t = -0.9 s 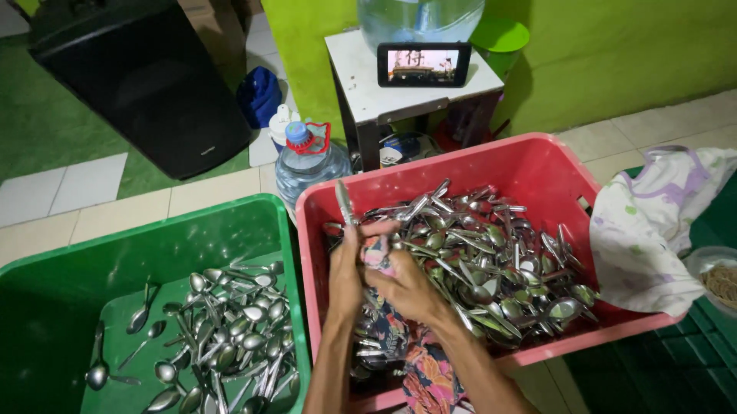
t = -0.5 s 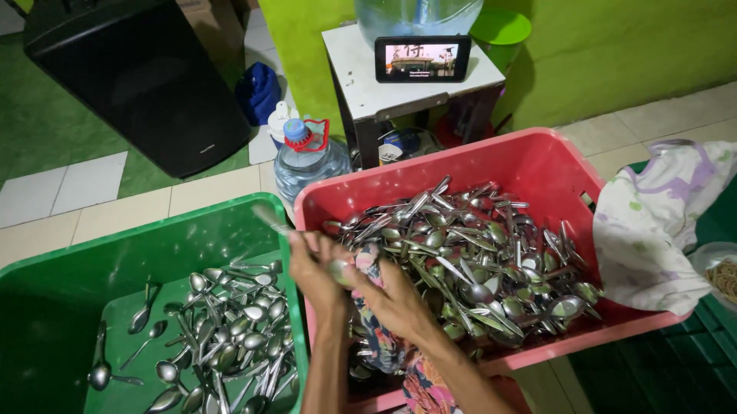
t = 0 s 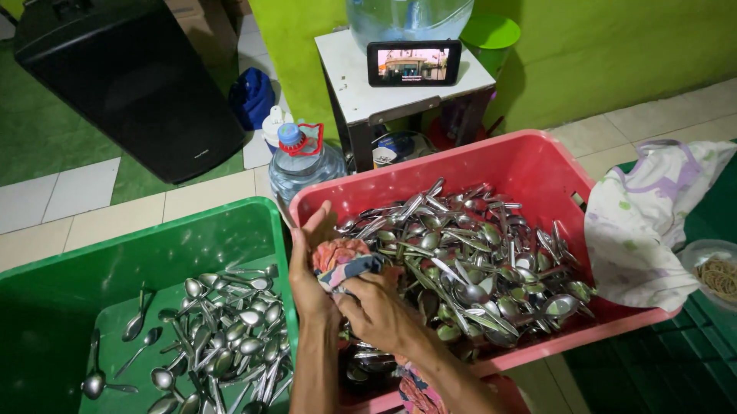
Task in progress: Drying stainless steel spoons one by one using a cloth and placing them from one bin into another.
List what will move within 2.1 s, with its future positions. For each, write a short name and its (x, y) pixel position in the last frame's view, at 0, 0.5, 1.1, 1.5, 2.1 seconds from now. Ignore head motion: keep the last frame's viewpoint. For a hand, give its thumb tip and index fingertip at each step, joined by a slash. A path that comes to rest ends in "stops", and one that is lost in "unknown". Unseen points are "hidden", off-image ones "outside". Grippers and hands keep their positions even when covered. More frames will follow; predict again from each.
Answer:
stainless steel spoon: (293, 228) (295, 225) (327, 217) (319, 238) (328, 226)
pink and navy floral cloth: (363, 293) (362, 302) (394, 315) (379, 333) (391, 317)
left hand: (295, 232)/(325, 210) (298, 227)/(316, 242) (336, 226)/(354, 216) (310, 233)/(340, 227) (302, 227)/(326, 230)
right hand: (341, 295)/(351, 311) (345, 307)/(345, 301) (359, 258)/(355, 279) (348, 269)/(342, 282) (344, 268)/(355, 274)

